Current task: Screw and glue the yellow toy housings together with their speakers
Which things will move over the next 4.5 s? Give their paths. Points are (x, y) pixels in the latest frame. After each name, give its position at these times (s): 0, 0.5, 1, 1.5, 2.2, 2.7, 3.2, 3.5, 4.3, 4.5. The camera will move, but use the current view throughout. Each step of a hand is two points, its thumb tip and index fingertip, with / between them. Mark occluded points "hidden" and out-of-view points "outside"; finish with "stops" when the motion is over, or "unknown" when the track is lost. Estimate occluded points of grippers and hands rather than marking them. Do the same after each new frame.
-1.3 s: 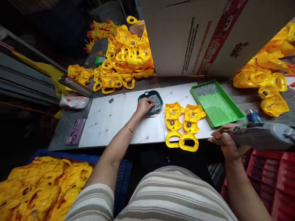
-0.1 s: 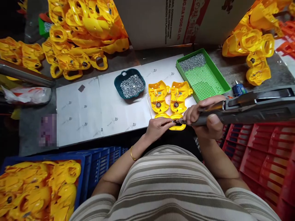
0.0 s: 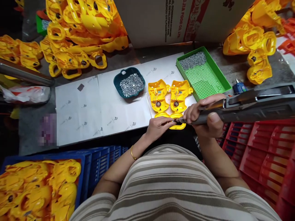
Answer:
grey electric screwdriver: (244, 107) (245, 108) (247, 107) (240, 87) (224, 87) (237, 81) (259, 90) (258, 95) (243, 104) (240, 103)
left hand: (175, 124)/(175, 122) (176, 125)/(177, 125) (178, 127)/(177, 123) (176, 131)/(178, 117) (178, 130)/(177, 118) (181, 132)/(177, 119) (137, 85)/(134, 81) (138, 83)/(134, 82) (174, 121)/(175, 119) (174, 122)/(175, 119)
right hand: (211, 115)/(206, 107) (207, 116)/(203, 110) (212, 119)/(203, 108) (204, 92)/(202, 87) (193, 95)/(192, 93) (197, 97)/(200, 83) (224, 101)/(221, 91) (222, 108)/(217, 95) (213, 114)/(206, 103) (209, 113)/(203, 105)

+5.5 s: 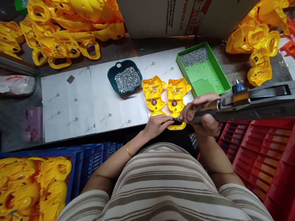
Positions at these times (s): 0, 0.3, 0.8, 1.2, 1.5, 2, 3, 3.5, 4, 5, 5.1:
grey electric screwdriver: (243, 106) (248, 97) (218, 87) (240, 89) (249, 104) (249, 107) (231, 88) (216, 83) (215, 86) (222, 90) (224, 89)
left hand: (174, 123)/(174, 119) (176, 130)/(176, 119) (176, 131)/(178, 120) (172, 119)/(173, 114) (181, 120)/(180, 112) (178, 121)/(181, 120) (179, 133)/(179, 119) (177, 130)/(179, 125) stops
right hand: (206, 119)/(199, 105) (210, 100)/(209, 92) (186, 96)/(186, 87) (200, 97)/(199, 89) (215, 114)/(210, 100) (220, 118)/(211, 105) (192, 98)/(194, 88) (185, 94)/(185, 87) (184, 96)/(180, 88) (188, 99)/(188, 89) (189, 99)/(190, 89)

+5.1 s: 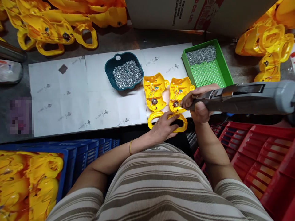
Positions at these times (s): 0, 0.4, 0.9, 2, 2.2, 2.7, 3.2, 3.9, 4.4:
grey electric screwdriver: (240, 99) (230, 92) (250, 103) outside outside outside (269, 136) (269, 143) (255, 138)
yellow toy housing with speaker: (178, 103) (177, 102) (179, 102) (185, 104) (184, 104) (185, 111) (182, 108) stops
left hand: (178, 132)/(178, 128) (179, 132)/(178, 128) (180, 127)/(177, 121) (175, 103)/(176, 105) (174, 102)/(174, 103) (177, 117)/(177, 116) (177, 121)/(178, 112) (177, 125)/(177, 123) (177, 126)/(175, 125)
right hand: (196, 105)/(198, 93) (191, 102)/(193, 90) (204, 106)/(205, 96) (275, 140)/(269, 124) (278, 142)/(273, 128) (267, 154)/(257, 138) (229, 134)/(225, 120) (245, 144)/(234, 129) (230, 141)/(222, 127)

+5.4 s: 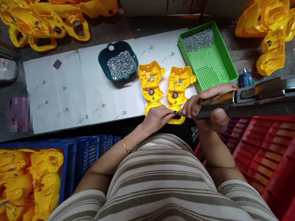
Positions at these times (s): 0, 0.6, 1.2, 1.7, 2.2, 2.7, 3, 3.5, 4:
grey electric screwdriver: (247, 101) (243, 77) (246, 69) (248, 62) (239, 104) (235, 99) (236, 85) (230, 83) (210, 82)
yellow toy housing with speaker: (178, 91) (177, 89) (172, 91) (172, 91) (165, 91) stops
left hand: (175, 115)/(174, 113) (175, 126)/(178, 112) (174, 123)/(176, 120) (181, 128)/(178, 120) (125, 71)/(125, 71) (121, 64)/(122, 63) (149, 97)/(148, 90) (161, 112)/(159, 103) (161, 112)/(161, 101)
right hand: (216, 113)/(205, 99) (201, 85)/(200, 76) unknown

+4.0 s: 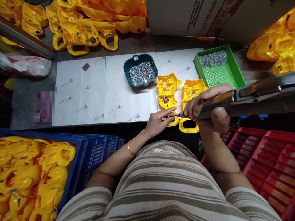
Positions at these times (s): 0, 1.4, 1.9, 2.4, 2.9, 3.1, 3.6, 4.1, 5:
grey electric screwdriver: (247, 99) (223, 83) (226, 89) (223, 92) (221, 93) (220, 91) (224, 89) (224, 79) (208, 79)
left hand: (176, 119)/(177, 108) (170, 110)/(171, 106) (172, 113)/(173, 111) (171, 112)/(172, 111) (172, 112)/(172, 111) (172, 113)/(173, 111) (172, 113)/(164, 99) (174, 116)/(164, 100) (174, 116)/(166, 100)
right hand: (217, 111)/(209, 100) (194, 96)/(190, 86) (196, 101)/(193, 92) (198, 103)/(193, 93) (203, 99)/(198, 93) (201, 99)/(196, 93) (203, 96)/(197, 88) (190, 90)/(189, 81) (179, 92)/(180, 84)

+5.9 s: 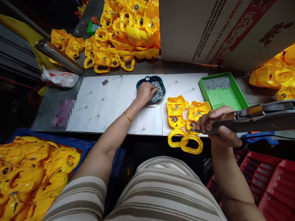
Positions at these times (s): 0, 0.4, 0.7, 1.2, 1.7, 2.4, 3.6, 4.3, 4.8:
grey electric screwdriver: (256, 119) (253, 119) (255, 124) (244, 120) (243, 120) (224, 106) (202, 103) (293, 115) (252, 109)
yellow toy housing with speaker: (195, 122) (195, 122) (195, 122) (195, 122) (195, 122) (195, 122) (195, 122) (205, 126) (193, 121)
yellow toy housing with speaker: (176, 117) (176, 117) (176, 117) (176, 117) (176, 117) (175, 117) (175, 121) (182, 115) (178, 107)
left hand: (157, 90)/(156, 91) (160, 98)/(161, 97) (178, 130)/(179, 129) (179, 134)/(178, 133) (180, 134)/(176, 124) (179, 132)/(169, 114) (175, 127)/(170, 118) (181, 150)/(193, 138) (158, 129)/(171, 129)
right hand: (221, 130)/(214, 118) (217, 130)/(209, 118) (220, 133)/(213, 120) (208, 132)/(203, 122) (208, 132)/(201, 120) (188, 116)/(187, 107) (176, 122)/(175, 111) (269, 112)/(263, 110) outside

